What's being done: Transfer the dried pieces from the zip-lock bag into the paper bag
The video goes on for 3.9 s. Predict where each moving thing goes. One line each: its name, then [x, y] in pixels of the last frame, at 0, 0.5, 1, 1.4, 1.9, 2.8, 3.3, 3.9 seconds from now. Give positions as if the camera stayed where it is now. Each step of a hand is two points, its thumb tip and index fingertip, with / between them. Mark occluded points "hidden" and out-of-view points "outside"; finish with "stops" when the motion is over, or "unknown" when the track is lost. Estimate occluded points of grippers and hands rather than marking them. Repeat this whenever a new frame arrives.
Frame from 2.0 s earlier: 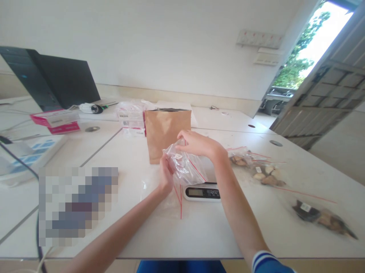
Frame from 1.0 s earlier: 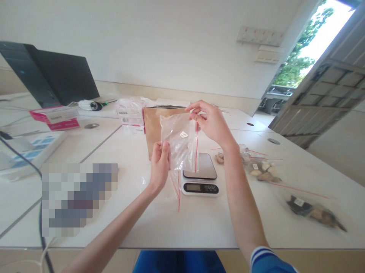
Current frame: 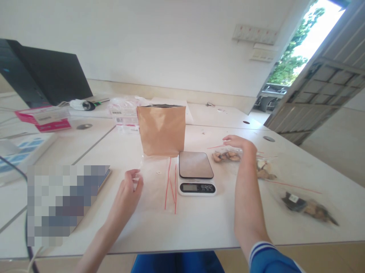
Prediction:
zip-lock bag of dried pieces: [227, 155] [225, 155] [227, 154] [233, 145] [192, 152] [157, 167] [159, 169] [166, 151]
left hand: [141, 177]/[138, 174] [157, 177]/[157, 167] [161, 183]/[161, 172] [162, 182]/[166, 178] [176, 147]/[180, 149] [147, 144]/[144, 160] [148, 149]/[149, 163] [140, 156]/[140, 173]
right hand: [225, 143]/[221, 142] [216, 149]/[218, 148] [226, 144]/[222, 145] [229, 133]/[226, 133] [183, 132]/[185, 134] [145, 147]/[147, 150] [150, 153]/[155, 160] [177, 131]/[186, 136]

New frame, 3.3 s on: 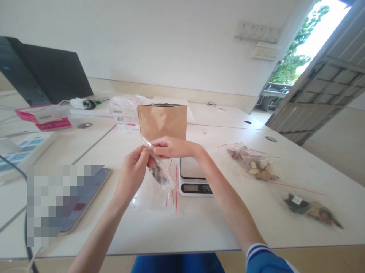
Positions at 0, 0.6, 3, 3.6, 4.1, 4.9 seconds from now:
zip-lock bag of dried pieces: [160, 169] [167, 151] hidden [168, 162] [169, 160] [170, 159]
handful of brown dried pieces: hidden [164, 150] hidden [167, 152] [179, 122] [175, 95]
left hand: [149, 149]/[150, 163] [141, 156]/[141, 174] unknown
right hand: [151, 153]/[156, 160] [179, 131]/[187, 136] [163, 170]/[169, 166] [168, 162]/[160, 157] [174, 132]/[171, 120] [173, 100]/[169, 89]

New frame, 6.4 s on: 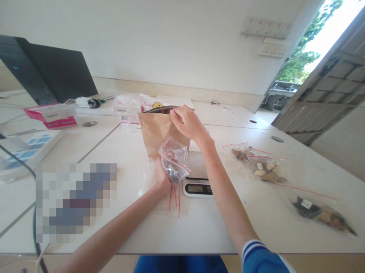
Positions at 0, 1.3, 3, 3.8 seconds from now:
right hand: [171, 112]/[172, 123] [176, 161]/[175, 165] [173, 178]/[175, 170] [178, 157]/[174, 152]

